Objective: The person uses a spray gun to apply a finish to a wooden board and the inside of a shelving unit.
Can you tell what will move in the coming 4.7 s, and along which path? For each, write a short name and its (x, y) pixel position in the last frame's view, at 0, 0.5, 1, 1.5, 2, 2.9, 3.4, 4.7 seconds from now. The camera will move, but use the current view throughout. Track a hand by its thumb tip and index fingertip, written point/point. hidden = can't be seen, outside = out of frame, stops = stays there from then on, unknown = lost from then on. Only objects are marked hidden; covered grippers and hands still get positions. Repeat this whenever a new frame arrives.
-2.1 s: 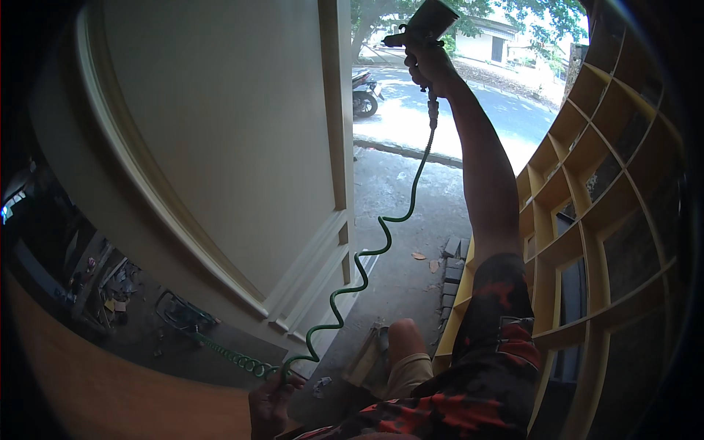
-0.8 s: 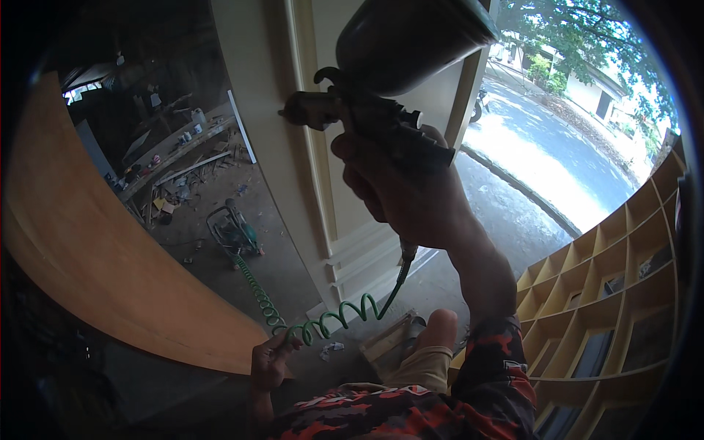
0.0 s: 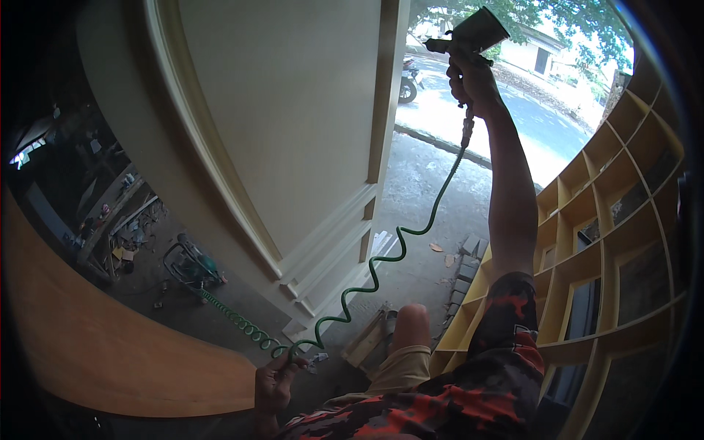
metal spray gun with paint cup: (465, 45) (477, 56) (396, 83) (257, 202) (426, 81) (459, 74) (337, 142) (448, 86)
green coiled air hose: (318, 335) (329, 329) (290, 363) (273, 379) (297, 354) (323, 331) (282, 368) (324, 336)
left hand: (292, 365)/(300, 355) (304, 358)/(313, 345) (274, 379)/(281, 369) (260, 393)/(266, 383) (279, 376)/(287, 366) (302, 356)/(311, 347) (268, 383)/(274, 373) (300, 362)/(307, 349)
right hand: (452, 49)/(454, 66) (455, 52)/(458, 66) (376, 107)/(373, 137) (243, 255)/(229, 233) (409, 94)/(409, 117) (438, 76)/(441, 90) (317, 174)/(316, 193) (434, 89)/(436, 103)

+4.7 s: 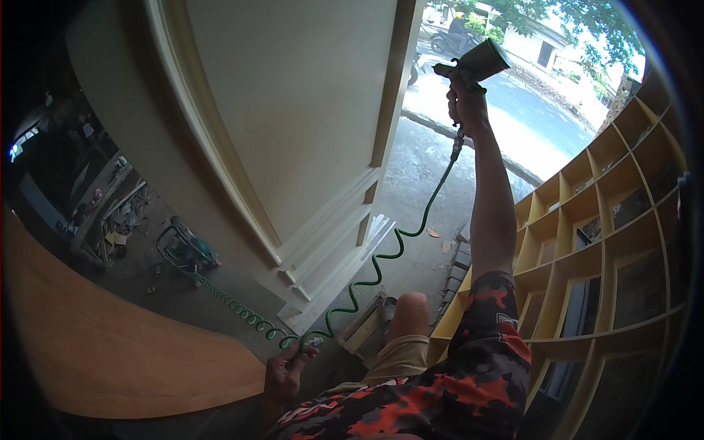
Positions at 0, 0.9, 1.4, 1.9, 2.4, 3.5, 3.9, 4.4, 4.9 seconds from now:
metal spray gun with paint cup: (466, 73) (429, 112) (274, 230) (399, 138) (464, 87) (359, 164) (288, 241) (431, 129) (466, 94)
green coiled air hose: (328, 328) (302, 344) (263, 377) (290, 360) (333, 325) (291, 357) (280, 373) (301, 356) (333, 325)
left hand: (303, 356)/(311, 342) (284, 366)/(291, 355) (264, 391)/(269, 381) (274, 381)/(280, 371) (309, 352)/(317, 341) (278, 375)/(283, 366) (271, 389)/(272, 377) (284, 377)/(290, 366) (309, 352)/(316, 339)
right hand: (451, 74)/(452, 89) (407, 126)/(409, 151) (256, 291)/(257, 276) (379, 165)/(375, 173) (451, 91)/(453, 107) (340, 199)/(340, 209) (277, 297)/(276, 289) (411, 148)/(412, 166) (450, 95)/(444, 104)

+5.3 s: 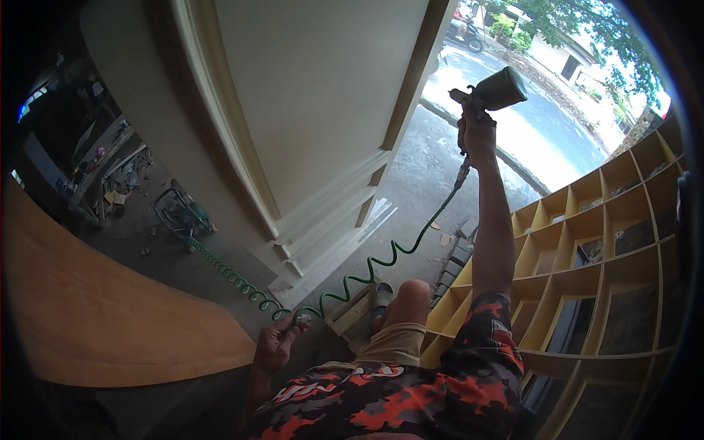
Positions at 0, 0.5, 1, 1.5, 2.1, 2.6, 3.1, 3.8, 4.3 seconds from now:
metal spray gun with paint cup: (480, 101) (348, 182) (334, 221) (458, 128) (482, 114) (440, 232) (331, 320) (282, 355) (285, 351)
green coiled air hose: (320, 308) (260, 342) (251, 352) (295, 327) (315, 312) (241, 329) (236, 339) (211, 337) (210, 333)
left hand: (295, 330)/(303, 319) (257, 354)/(262, 342) (252, 363)/(255, 351) (274, 347)/(280, 336) (295, 334)/(300, 316) (278, 348)/(277, 338) (266, 350)/(269, 341) (260, 363)/(261, 355) (260, 370)/(261, 363)
right hand: (464, 103)/(459, 115) (320, 225)/(316, 221) (314, 264)/(312, 260) (440, 137)/(440, 158) (471, 108)/(462, 108) (421, 240)/(417, 236) (320, 349)/(312, 334) (284, 381)/(277, 369) (285, 380)/(277, 366)

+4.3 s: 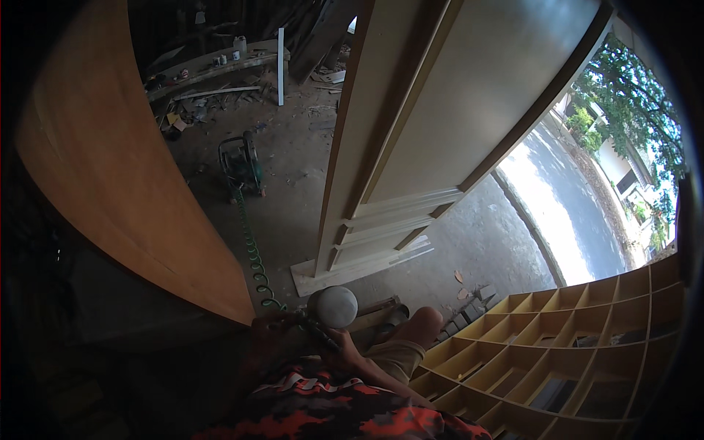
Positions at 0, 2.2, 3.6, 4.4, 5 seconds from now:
green coiled air hose: (259, 269) (268, 268) (271, 260) (265, 262) (258, 265)

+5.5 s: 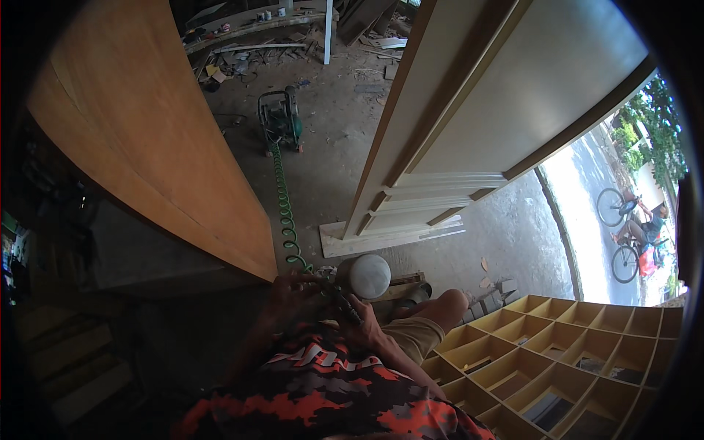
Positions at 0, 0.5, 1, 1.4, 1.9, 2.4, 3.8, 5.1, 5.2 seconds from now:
metal spray gun with paint cup: (356, 285) (354, 279) (361, 271) (353, 274) (356, 278) (350, 279) (356, 280) stops
green coiled air hose: (288, 228) (276, 228) (277, 243) (276, 242) (292, 218) (293, 218) (287, 220) stops
right hand: (337, 313)/(335, 300) (338, 310)/(337, 302) (342, 298)/(337, 293) (333, 301)/(331, 291) (337, 304)/(339, 288) (332, 308)/(331, 293) (334, 307)/(333, 295) stops

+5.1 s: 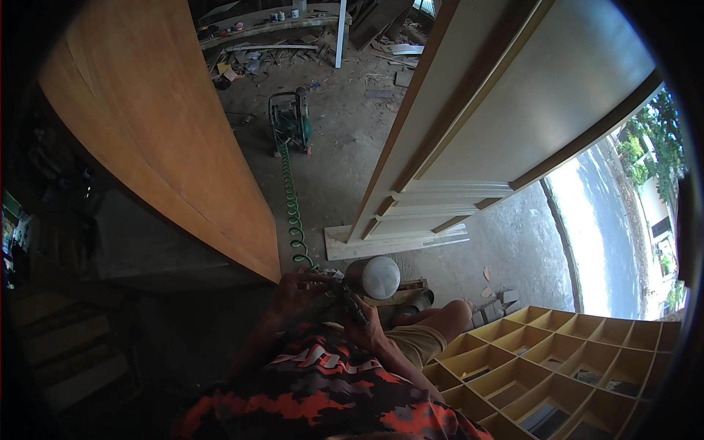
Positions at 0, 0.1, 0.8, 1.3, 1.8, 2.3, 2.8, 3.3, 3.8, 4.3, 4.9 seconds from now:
green coiled air hose: (295, 222) (295, 223) (294, 223) (295, 223) (296, 223) (293, 224) (300, 224) (307, 214) stops

